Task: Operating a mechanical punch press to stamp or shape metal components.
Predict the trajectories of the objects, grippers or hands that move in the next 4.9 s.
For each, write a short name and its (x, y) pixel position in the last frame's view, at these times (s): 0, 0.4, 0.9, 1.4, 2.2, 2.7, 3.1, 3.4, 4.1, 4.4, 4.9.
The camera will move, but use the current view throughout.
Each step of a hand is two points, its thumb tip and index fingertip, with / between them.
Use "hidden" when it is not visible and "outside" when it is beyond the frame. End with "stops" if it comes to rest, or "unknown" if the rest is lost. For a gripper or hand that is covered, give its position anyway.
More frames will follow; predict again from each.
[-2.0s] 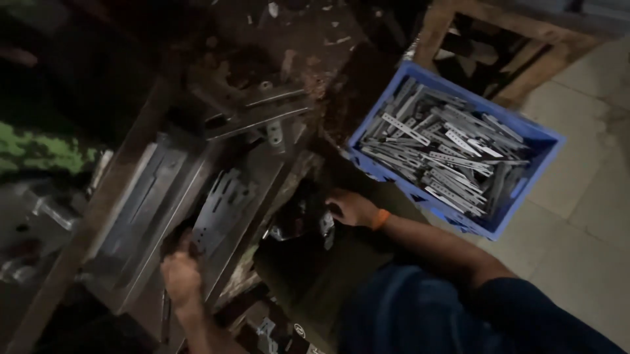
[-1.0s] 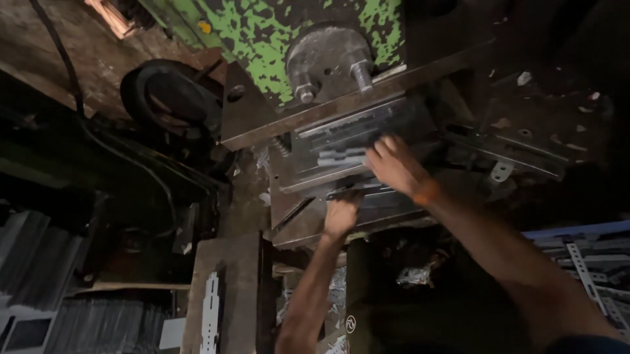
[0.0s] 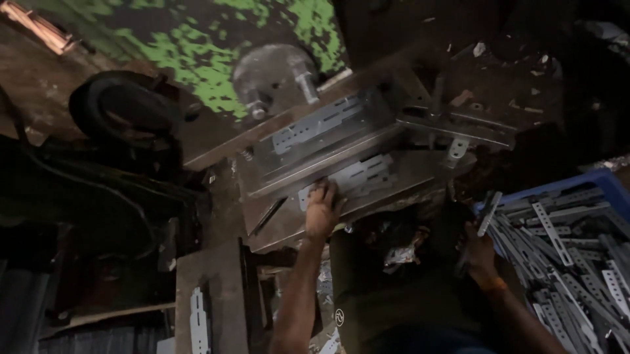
perforated metal strip: (477, 234) (462, 183) (311, 154) (450, 194) (464, 218) (353, 175) (316, 164) (420, 216) outside outside hidden
perforated metal strip: (315, 124) (312, 123) (307, 122) (476, 192) (477, 222) (365, 178) (327, 163) (421, 222) outside hidden hidden
perforated metal strip: (343, 181) (337, 177) (335, 180) (313, 137) (313, 134) (313, 134) (321, 152) (421, 217) outside hidden hidden
perforated metal strip: hidden hidden hidden hidden hidden hidden hidden hidden (359, 193) (359, 193) (342, 171)
left hand: (346, 198)/(334, 182) (328, 192)/(328, 187) (331, 196)/(331, 197) (312, 159)/(311, 144) (337, 188)/(328, 176) (340, 191)/(330, 179) (342, 194)/(333, 183) (330, 204)/(330, 193) (357, 205)/(347, 196) (344, 206)/(337, 197) (331, 193)/(334, 174)
right hand: (467, 225)/(468, 231) (448, 196)/(459, 193) (320, 143)/(305, 127) (449, 207)/(450, 209) (462, 228)/(460, 215) (376, 171)/(367, 156) (334, 164)/(326, 155) (415, 222)/(419, 211) outside (539, 327)/(566, 325) (439, 250)/(446, 234)

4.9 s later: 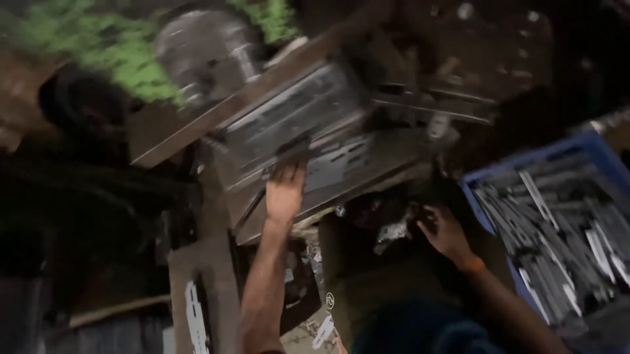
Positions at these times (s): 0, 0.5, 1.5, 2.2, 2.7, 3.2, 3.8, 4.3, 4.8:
perforated metal strip: (307, 152) (292, 105) (276, 122) (397, 165) (472, 196) (475, 188) (289, 143) (390, 147) (456, 189)
perforated metal strip: hidden hidden (320, 159) (294, 144) (284, 106) (284, 106) (284, 106) (397, 141) (466, 193)
perforated metal strip: hidden hidden hidden hidden hidden (320, 159) (315, 162) (297, 148) (287, 107)
left hand: (299, 177)/(299, 157) (294, 133)/(290, 114) (312, 181)/(311, 176) (288, 164)/(288, 145) (311, 139)/(302, 123) (320, 167)/(313, 151) (314, 176)/(315, 168) (291, 163)/(289, 148) (310, 145)/(304, 134)
right hand: (418, 223)/(425, 205) (424, 217)/(431, 201) (349, 156)/(349, 137) (397, 178)/(402, 162) (461, 191)/(463, 190) (461, 186)/(458, 190) (308, 138)/(287, 119) (379, 159)/(383, 151) (464, 192)/(458, 187)

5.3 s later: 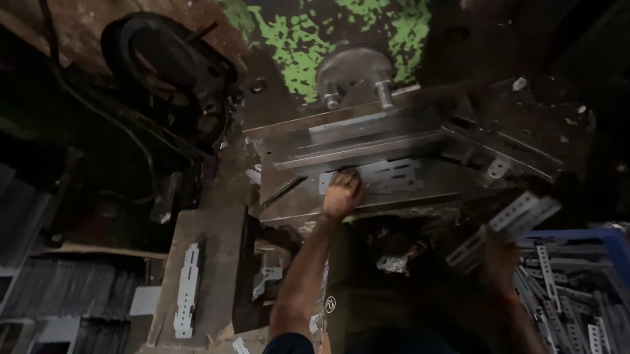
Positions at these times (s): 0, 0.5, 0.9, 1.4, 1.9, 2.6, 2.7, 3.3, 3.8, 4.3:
perforated metal strip: (490, 228) (385, 168) (357, 163) (566, 324) outside hidden hidden hidden hidden hidden
perforated metal strip: (512, 231) (387, 174) (358, 165) (564, 326) outside hidden hidden hidden hidden hidden
perforated metal strip: (354, 125) (354, 125) (357, 148) (570, 321) outside hidden hidden hidden hidden hidden
perforated metal strip: hidden hidden hidden hidden (388, 188) (369, 192) (381, 184) (384, 120) stops
left hand: (366, 185)/(359, 177) (364, 185)/(360, 180) (362, 193)/(359, 185) (360, 199)/(357, 201) (376, 198)/(373, 188) (343, 197)/(345, 191) (349, 197)/(358, 182) (385, 154)/(382, 138) (364, 183)/(370, 178) (365, 190)/(365, 189)
right hand: (475, 242)/(476, 236) (406, 174)/(399, 153) (374, 164)/(366, 151) (553, 336)/(572, 328) outside (449, 273)/(458, 255) (452, 275)/(459, 254) (455, 268)/(464, 250) (454, 259)/(460, 242) (396, 155)/(402, 132)

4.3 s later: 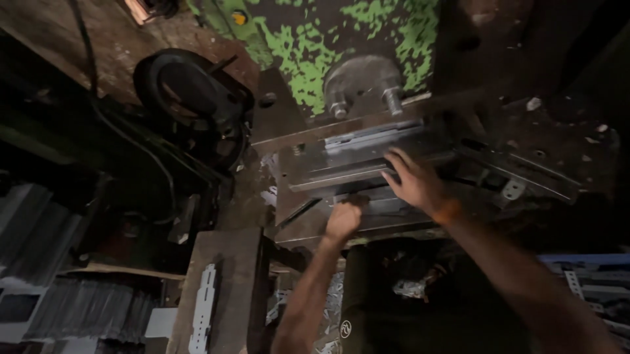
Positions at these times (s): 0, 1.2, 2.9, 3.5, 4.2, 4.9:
perforated metal strip: (372, 137) (504, 288) (478, 281) (485, 275) (464, 261) (441, 244)
perforated metal strip: (369, 195) (369, 143) (482, 289) (479, 285) (446, 268) (411, 249)
perforated metal strip: hidden (387, 202) (368, 137) (370, 140) (370, 140) (424, 242)
left hand: (359, 209)/(359, 208) (376, 219)/(370, 195) (358, 156)/(364, 144) (384, 197)/(381, 189) (370, 209)/(370, 199) (362, 194)/(359, 190)
right hand: (383, 175)/(388, 153) (495, 278)/(492, 276) (486, 283)/(482, 276) (470, 277)/(478, 264) (401, 189)/(394, 176) (454, 264)/(453, 252)

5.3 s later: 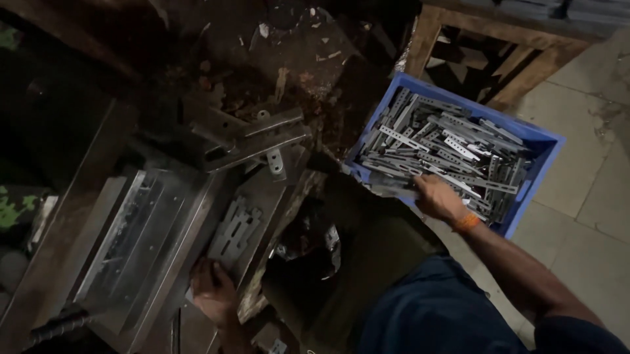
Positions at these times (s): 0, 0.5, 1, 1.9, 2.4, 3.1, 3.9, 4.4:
perforated metal strip: (404, 185) (434, 107) (426, 108) hidden hidden hidden hidden hidden
perforated metal strip: (404, 188) (434, 109) hidden hidden hidden hidden hidden hidden
perforated metal strip: (404, 181) (436, 103) hidden hidden hidden hidden hidden hidden
perforated metal strip: hidden hidden (220, 245) (137, 222) (132, 245) (132, 245) (365, 165) (368, 164)
perforated metal strip: hidden hidden hidden hidden hidden (231, 228) (154, 206) (154, 210)
left hand: (213, 264)/(209, 260) (215, 262)/(208, 258) (226, 276)/(206, 265) (155, 243)/(146, 228) (219, 265)/(202, 257) (229, 265)/(231, 267) (155, 239)/(141, 224) (239, 258)/(221, 249)
right hand: (419, 192)/(414, 181) (433, 132)/(436, 117) (339, 234)/(333, 219) (343, 219)/(339, 207) (342, 218)/(337, 206) (169, 260)/(149, 245) (366, 162)/(358, 161) (353, 165)/(356, 171)

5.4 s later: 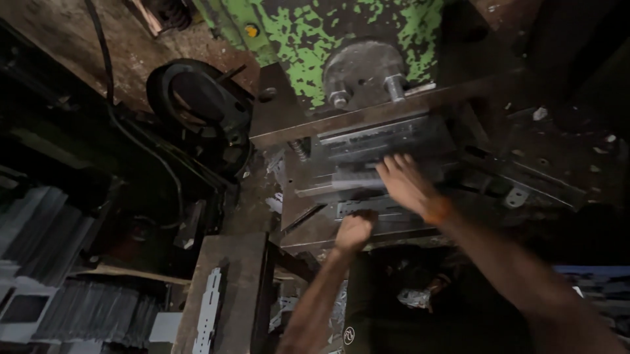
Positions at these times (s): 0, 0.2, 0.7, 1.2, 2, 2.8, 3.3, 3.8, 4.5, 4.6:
perforated metal strip: (369, 179) (411, 206) (512, 278) (511, 261) (381, 164) outside outside hidden hidden hidden
perforated metal strip: (372, 171) (410, 201) (517, 288) (527, 265) (384, 166) outside outside hidden hidden hidden
perforated metal strip: (379, 208) (376, 185) (385, 140) (380, 141) (380, 137) (565, 353) outside hidden hidden hidden
perforated metal strip: hidden hidden hidden hidden hidden hidden (403, 206) (361, 209) (376, 146) (388, 144)
left hand: (372, 225)/(373, 222) (362, 214)/(365, 202) (390, 165)/(391, 147) (382, 207)/(375, 196) (382, 207)/(375, 201) (381, 213)/(375, 208) (386, 214)/(381, 206) (342, 214)/(338, 210) (368, 158)/(370, 150) (381, 162)/(380, 148)
right hand: (391, 181)/(382, 168) (435, 219)/(436, 203) (514, 287)/(512, 278) (500, 263)/(517, 260) (392, 171)/(388, 155) outside outside (485, 315)/(494, 300) (458, 291)/(463, 277) (451, 291)/(456, 275)

